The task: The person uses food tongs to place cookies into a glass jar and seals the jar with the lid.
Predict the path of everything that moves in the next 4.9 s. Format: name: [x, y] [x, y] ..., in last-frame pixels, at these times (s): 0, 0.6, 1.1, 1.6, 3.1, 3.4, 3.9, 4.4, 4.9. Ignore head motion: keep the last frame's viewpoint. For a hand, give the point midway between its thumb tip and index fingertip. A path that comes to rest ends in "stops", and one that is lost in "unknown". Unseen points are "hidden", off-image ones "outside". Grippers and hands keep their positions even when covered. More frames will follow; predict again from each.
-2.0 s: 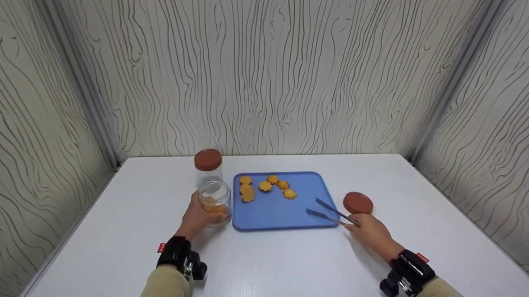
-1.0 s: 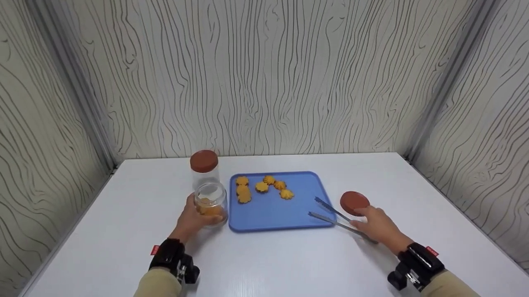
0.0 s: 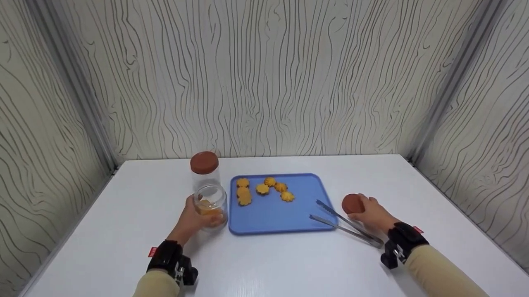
red-brown jar lid: [355, 205] [357, 204] [347, 196] [328, 190] [273, 195] [261, 196] [246, 198] [234, 201] [230, 199]
right hand: [360, 212] [359, 209] [351, 203] [331, 199] [275, 205] [263, 206] [248, 208] [236, 212] [232, 212]

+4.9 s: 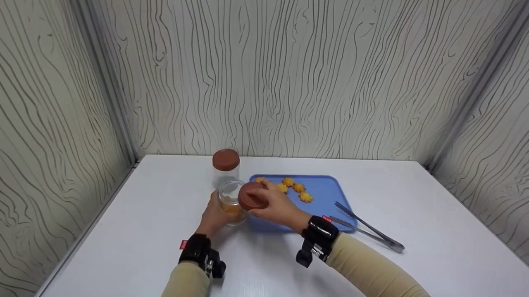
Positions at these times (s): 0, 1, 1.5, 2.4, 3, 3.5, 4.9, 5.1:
red-brown jar lid: [254, 196] [243, 193] [237, 192] [232, 190] stops
right hand: [255, 208] [245, 206] [237, 204] [231, 204] [231, 202] stops

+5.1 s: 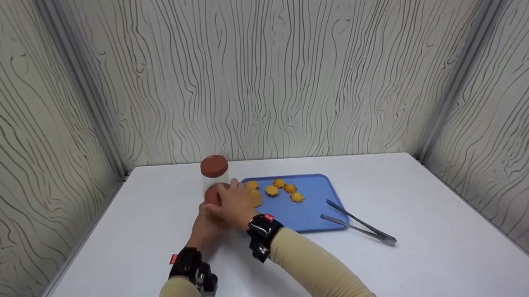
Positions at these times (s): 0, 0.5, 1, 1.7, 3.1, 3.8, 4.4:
glass jar with cookies: [220, 213] [216, 211] [191, 211] [178, 211] [170, 207] stops
red-brown jar lid: [218, 196] [215, 198] [189, 198] [175, 199] [166, 192] stops
empty glass jar: [215, 179] [215, 179] [215, 179] [215, 179] [221, 199] [224, 211] [223, 216]
red-brown jar lid: [214, 166] [214, 166] [214, 166] [214, 166] [219, 185] [222, 195] [223, 200]
left hand: [229, 216] [225, 217] [201, 220] [186, 220] [174, 238] [210, 229] [225, 217]
right hand: [218, 205] [222, 200] [237, 185] [222, 180] [227, 199] [233, 210] [234, 214]

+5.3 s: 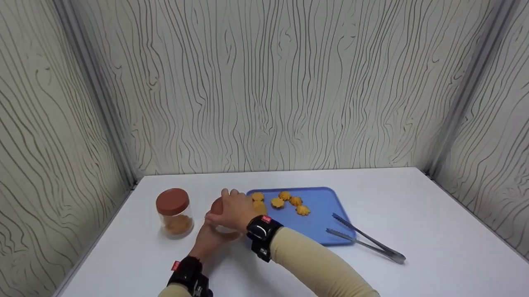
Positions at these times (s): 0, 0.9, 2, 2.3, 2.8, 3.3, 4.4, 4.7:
red-brown jar lid: [223, 207] [223, 207] [258, 189] [270, 185] [284, 186] [301, 186] [340, 189] [350, 192]
right hand: [222, 212] [219, 218] [255, 194] [268, 192] [284, 193] [300, 192] [339, 195] [347, 198]

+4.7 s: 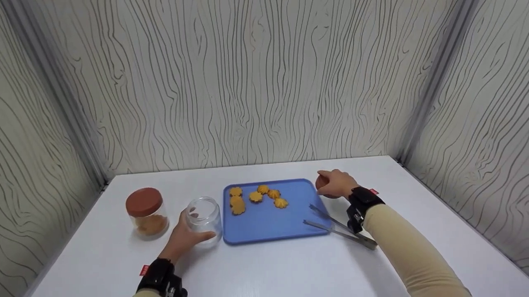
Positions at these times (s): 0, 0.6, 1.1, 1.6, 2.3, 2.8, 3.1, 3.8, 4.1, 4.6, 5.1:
metal food tongs: [340, 227] [340, 227] [340, 227] [340, 227] [340, 227] [340, 227] [345, 230] [339, 229] [324, 227] [307, 224] [291, 215]
red-brown jar lid: [326, 183] [337, 196] [341, 205] stops
right hand: [324, 189] [334, 199] [338, 208] [338, 204] [344, 213] [348, 234] [350, 240] [348, 238] [341, 234] [334, 233] [323, 229]

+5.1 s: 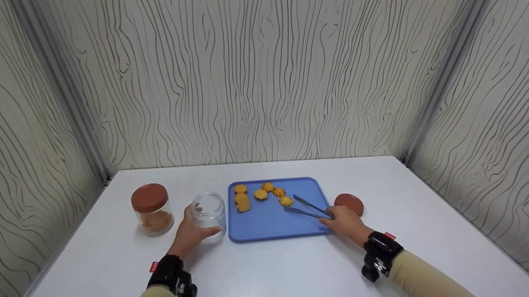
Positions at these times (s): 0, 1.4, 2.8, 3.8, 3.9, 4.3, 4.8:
metal food tongs: [324, 214] [322, 207] [321, 203] [297, 196] [296, 196] [287, 195] [271, 195]
yellow flower-shaped cookie: [286, 201] [290, 192] [287, 185] [262, 180] [262, 179] [253, 179] [236, 180]
right hand: [329, 228] [330, 221] [331, 218] [309, 213] [308, 212] [298, 211] [284, 212]

